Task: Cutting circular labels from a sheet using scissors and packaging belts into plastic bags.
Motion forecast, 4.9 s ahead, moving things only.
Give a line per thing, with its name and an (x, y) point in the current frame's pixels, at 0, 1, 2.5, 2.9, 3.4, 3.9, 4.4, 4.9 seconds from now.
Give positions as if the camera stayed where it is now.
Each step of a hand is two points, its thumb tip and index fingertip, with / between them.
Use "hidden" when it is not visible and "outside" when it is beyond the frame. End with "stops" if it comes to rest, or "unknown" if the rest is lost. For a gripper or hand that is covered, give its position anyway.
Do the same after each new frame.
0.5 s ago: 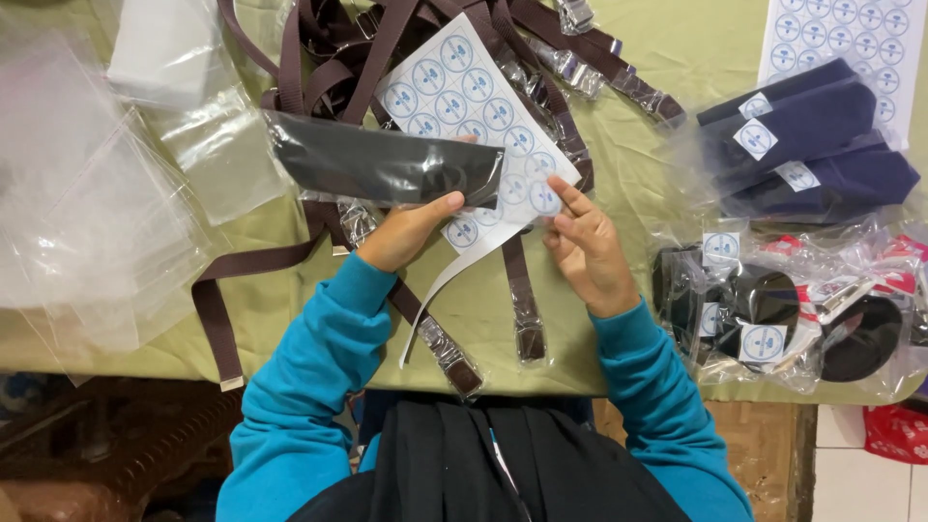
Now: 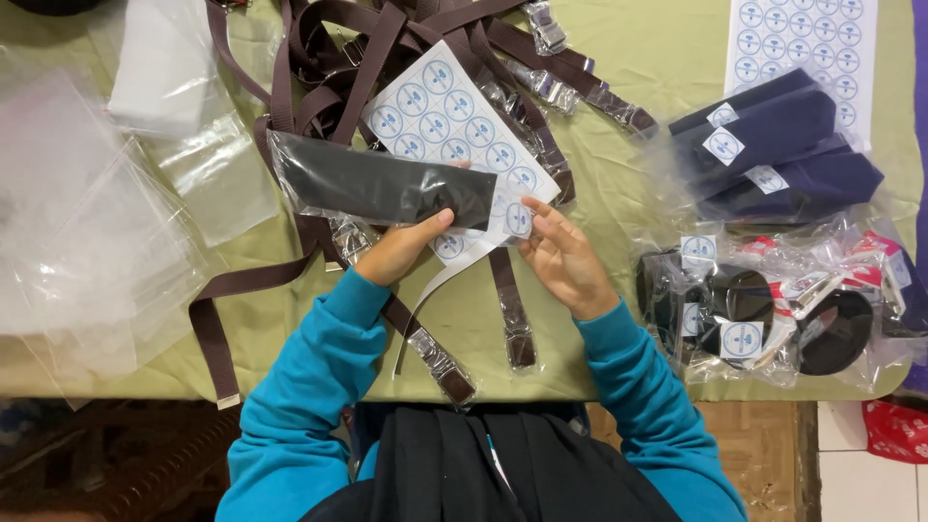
black tie in clear plastic bag: (386, 186) (392, 187) (389, 178) (387, 180) (385, 177) (375, 178) (366, 178) (386, 187)
small white label with blue round logo: (519, 219) (508, 221) (480, 207) (479, 214) (473, 211) (467, 210) (457, 214) (449, 216)
left hand: (452, 214)/(458, 184) (466, 228)/(456, 215) (458, 214)/(462, 195) (475, 211)/(469, 198) (474, 213)/(467, 187) (468, 219)/(456, 166) (464, 220)/(456, 174) (473, 235)/(466, 182)
right hand: (539, 218)/(524, 197) (532, 236)/(527, 214) (529, 249)/(510, 201) (523, 256)/(498, 224) (513, 272)/(493, 224) (510, 269)/(492, 218) (500, 273)/(478, 221) (502, 289)/(488, 211)

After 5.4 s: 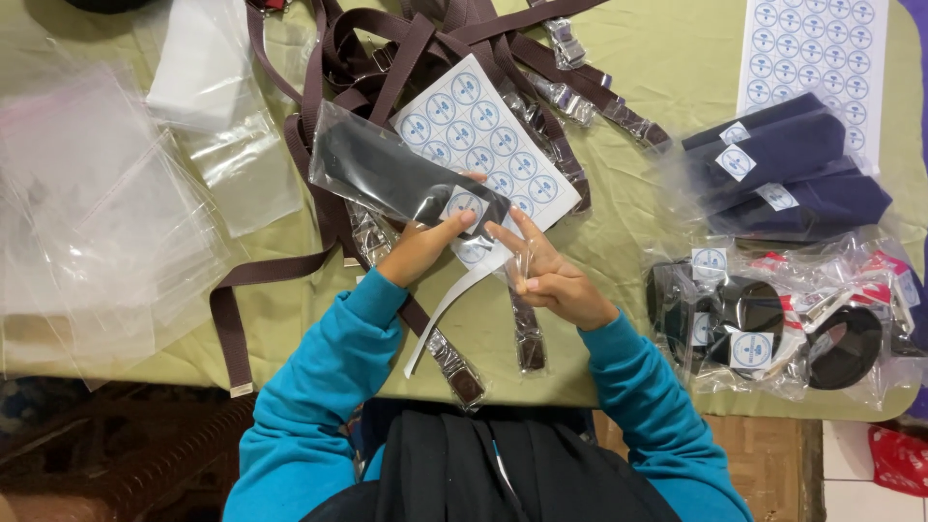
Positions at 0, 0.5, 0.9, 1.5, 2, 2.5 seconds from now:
black tie in clear plastic bag: (407, 177) (413, 185) (403, 165) (447, 180) (477, 145) (515, 151)
small white label with blue round logo: (464, 209) (463, 218) (453, 202) (488, 236) (495, 212) (524, 218)
left hand: (480, 211)/(483, 178) (503, 232)/(489, 216) (472, 214)/(459, 171) (504, 249)/(492, 200) (495, 252)/(497, 200) (498, 247)/(510, 194)
right hand: (527, 289)/(512, 209) (523, 295)/(510, 215) (534, 245)/(523, 232) (511, 271)/(528, 219) (522, 257)/(517, 226) (567, 237)/(544, 219)

